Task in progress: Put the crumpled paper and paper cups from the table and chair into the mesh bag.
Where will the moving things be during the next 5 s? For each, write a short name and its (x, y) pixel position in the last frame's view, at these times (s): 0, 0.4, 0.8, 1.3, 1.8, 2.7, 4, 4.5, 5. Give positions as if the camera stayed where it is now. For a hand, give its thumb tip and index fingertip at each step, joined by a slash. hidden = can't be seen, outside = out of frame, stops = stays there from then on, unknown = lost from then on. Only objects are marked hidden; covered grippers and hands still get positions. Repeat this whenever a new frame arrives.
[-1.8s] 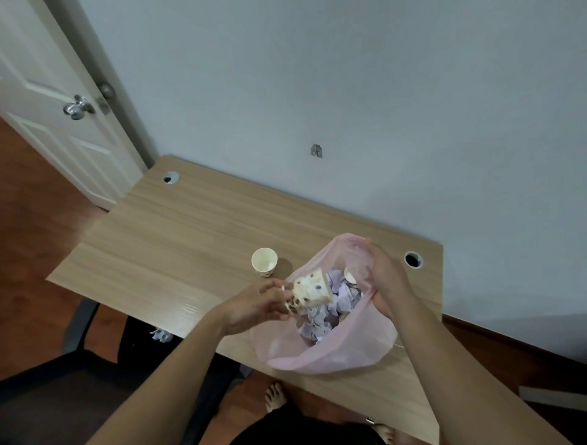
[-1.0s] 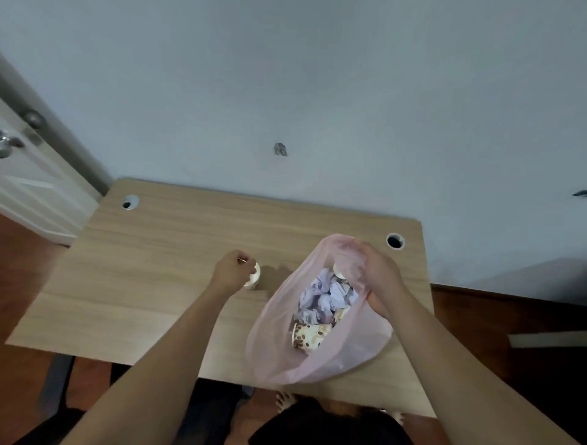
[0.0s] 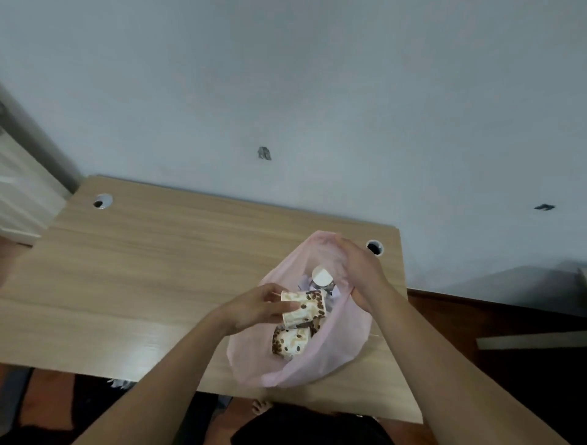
pink mesh bag: (303, 321) (287, 299) (232, 269) (225, 282) (231, 282) (231, 282) (231, 282) (233, 284) (207, 285)
patterned paper cup: (291, 341) (245, 303) (183, 278) (180, 298) (175, 291) (175, 291) (175, 291) (175, 291) (160, 292)
patterned paper cup: (304, 307) (263, 282) (204, 259) (206, 278) (200, 275) (200, 275) (200, 275) (200, 275) (185, 271)
black office chair: (105, 408) (105, 408) (105, 408) (105, 408) (105, 408) outside outside stops
left hand: (298, 304)/(292, 298) (240, 313)/(224, 283) (187, 301)/(175, 263) (145, 335)/(155, 322) outside outside outside (137, 337)/(154, 352) (130, 338)/(137, 329)
right hand: (327, 241)/(322, 241) (324, 229)/(320, 231) (297, 212)/(286, 213) (299, 275)/(292, 280) (223, 427)/(221, 429) outside outside (195, 283)/(199, 247) (187, 232)/(190, 243)

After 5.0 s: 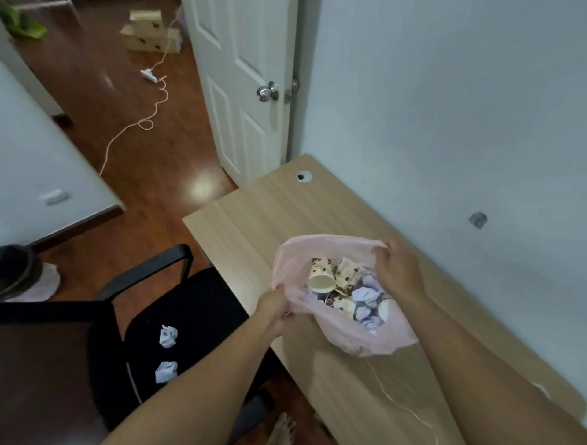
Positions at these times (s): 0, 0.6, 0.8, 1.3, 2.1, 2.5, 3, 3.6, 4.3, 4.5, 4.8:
pink mesh bag: (344, 294) (212, 300) (198, 310) (226, 326) (225, 326) (225, 323) (226, 323) (235, 319) stops
patterned paper cup: (321, 276) (183, 281) (164, 290) (196, 310) (185, 317) (185, 317) (185, 317) hidden hidden hidden hidden
patterned paper cup: (348, 273) (218, 274) (196, 283) (223, 308) stops
crumpled white paper ball: (166, 372) (166, 372) (166, 372) (166, 372) (166, 372) (165, 372) (131, 319) (201, 337) (206, 333) stops
crumpled white paper ball: (168, 336) (168, 336) (168, 336) (168, 336) (168, 336) (168, 336) (168, 336) (168, 336) (169, 336) (168, 339) (191, 299)
left hand: (285, 295)/(291, 291) (123, 287)/(148, 287) (104, 296)/(134, 303) (151, 318)/(172, 332) (141, 352)/(163, 346) (171, 364)/(170, 369) (128, 315)/(129, 312) (206, 335)/(201, 327) (175, 339)/(164, 327) (174, 336)/(166, 333) (194, 298)/(187, 289)
right hand: (383, 249)/(379, 259) (257, 242)/(261, 264) (240, 252)/(244, 271) (244, 270)/(256, 260) (239, 274)/(245, 251) stops

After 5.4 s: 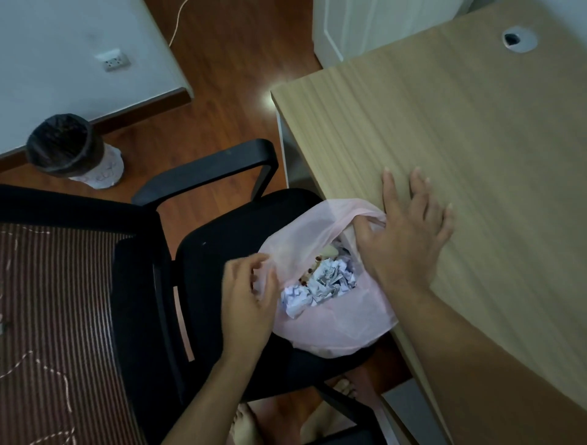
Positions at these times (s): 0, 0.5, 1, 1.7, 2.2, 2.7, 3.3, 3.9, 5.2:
pink mesh bag: (327, 279) (323, 278) (301, 285) outside outside outside stops
black office chair: (179, 298) (179, 298) (179, 298) (179, 298) (179, 298) (179, 298) (170, 345) (225, 362) (354, 407)
crumpled white paper ball: (330, 277) (330, 277) (314, 294) hidden hidden hidden hidden hidden hidden
left hand: (275, 270)/(268, 257) (256, 289)/(257, 308) (146, 291)/(163, 316) unknown
right hand: (367, 213)/(396, 169) (372, 211)/(393, 172) (429, 220)/(419, 243) unknown

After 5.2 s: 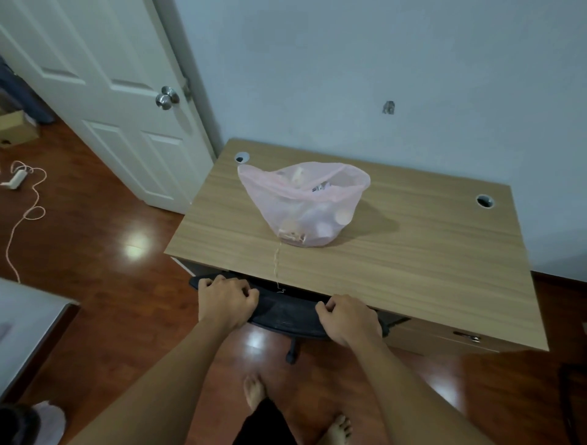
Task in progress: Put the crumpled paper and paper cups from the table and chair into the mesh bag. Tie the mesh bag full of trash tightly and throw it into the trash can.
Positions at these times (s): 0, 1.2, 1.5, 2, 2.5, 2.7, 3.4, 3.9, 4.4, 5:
pink mesh bag: (305, 204) (301, 199) (298, 184) (296, 189) (292, 182) (294, 183) (298, 174) (280, 187) (277, 197) (286, 191)
black office chair: (289, 310) (276, 274) stops
left hand: (251, 289)/(243, 302) (231, 156)/(234, 164) (221, 130)/(238, 128) (219, 128)/(233, 131) (217, 132)/(231, 131) (225, 137)/(232, 136) (222, 112)/(244, 115) (272, 114)/(282, 112) (276, 137)/(281, 137) (292, 133)/(281, 146)
right hand: (319, 301)/(329, 319) (354, 182)/(370, 170) (371, 164)/(375, 161) (377, 173)/(385, 183) (359, 161)/(352, 160) (356, 161)/(354, 160) (371, 111)/(368, 116) (326, 102)/(324, 115) (318, 104)/(314, 117) (276, 105)/(287, 107)

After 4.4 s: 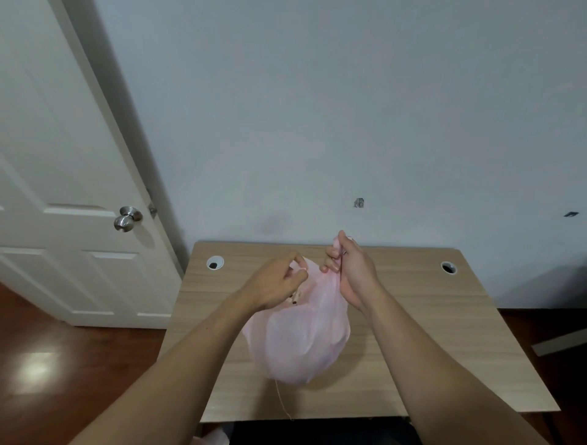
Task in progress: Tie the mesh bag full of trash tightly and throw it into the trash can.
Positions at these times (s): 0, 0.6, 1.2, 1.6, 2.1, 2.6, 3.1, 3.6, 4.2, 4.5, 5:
pink mesh bag: (298, 328) (313, 323) (318, 316) (304, 310) (314, 312) (316, 330) (316, 333) (310, 328) (304, 321) (311, 323) (298, 347)
left hand: (302, 274)/(305, 272) (321, 270)/(314, 288) (261, 216)/(285, 227) (284, 225)/(295, 230) (277, 226)/(289, 243) (289, 234)/(307, 258) (329, 256)/(328, 258) (298, 240)/(312, 240) (310, 255)/(317, 261) (306, 250)/(315, 254) (290, 267)/(291, 292)
right hand: (336, 235)/(338, 249) (310, 251)/(311, 244) (296, 273)/(312, 282) (305, 252)/(326, 267) (341, 230)/(324, 246) (339, 256)/(336, 259) (322, 268)/(311, 266) (299, 265)/(304, 254) (310, 258)/(322, 265) (317, 261)/(310, 274) (302, 295)/(298, 269)

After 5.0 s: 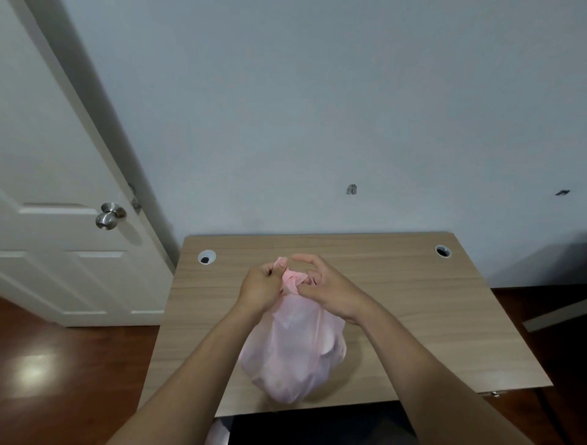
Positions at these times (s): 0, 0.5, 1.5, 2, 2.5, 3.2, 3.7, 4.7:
pink mesh bag: (293, 341) (299, 335) (294, 323) (305, 316) (307, 322) (302, 332) (306, 334) (300, 342)
left hand: (282, 260)/(285, 285) (287, 267)/(297, 279) (255, 270)/(254, 293) (293, 272)/(299, 271) (288, 266)/(287, 267) (298, 271)/(296, 274) (293, 280)/(293, 284) (299, 282)/(297, 287)
right hand: (295, 289)/(290, 261) (294, 276)/(286, 263) (325, 273)/(318, 291) (329, 248)/(318, 263) (318, 264)/(321, 253) (304, 282)/(303, 272) (304, 269)/(315, 281) (300, 306)/(306, 308)

